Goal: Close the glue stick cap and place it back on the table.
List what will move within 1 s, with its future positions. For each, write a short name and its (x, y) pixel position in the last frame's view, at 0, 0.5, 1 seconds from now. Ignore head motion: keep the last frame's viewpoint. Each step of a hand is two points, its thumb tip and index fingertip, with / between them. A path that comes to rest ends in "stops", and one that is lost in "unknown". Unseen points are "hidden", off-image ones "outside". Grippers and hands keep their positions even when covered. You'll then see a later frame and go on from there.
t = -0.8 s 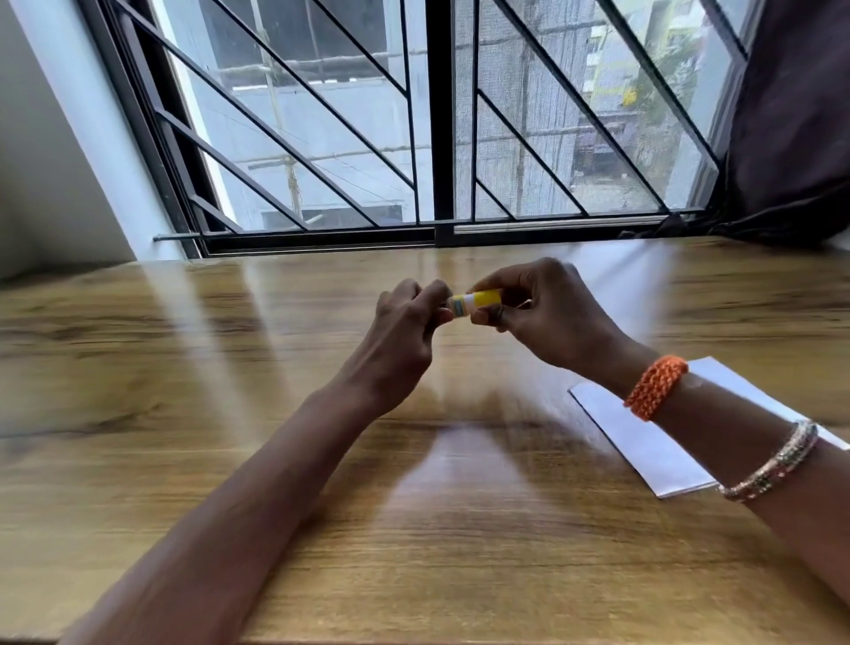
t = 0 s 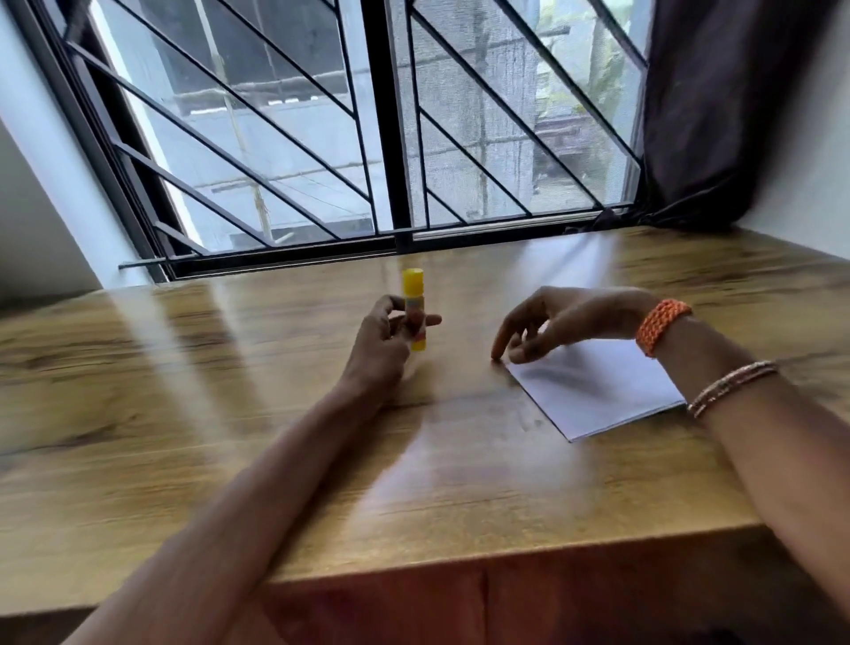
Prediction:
yellow glue stick: (414, 309) (396, 311) (393, 289)
folded white paper: (598, 376) (552, 356) (481, 308)
left hand: (420, 313)/(423, 316) (400, 322)/(397, 312) (404, 305)/(398, 294)
right hand: (511, 365)/(496, 362) (485, 303)/(490, 302) (492, 266)/(481, 266)

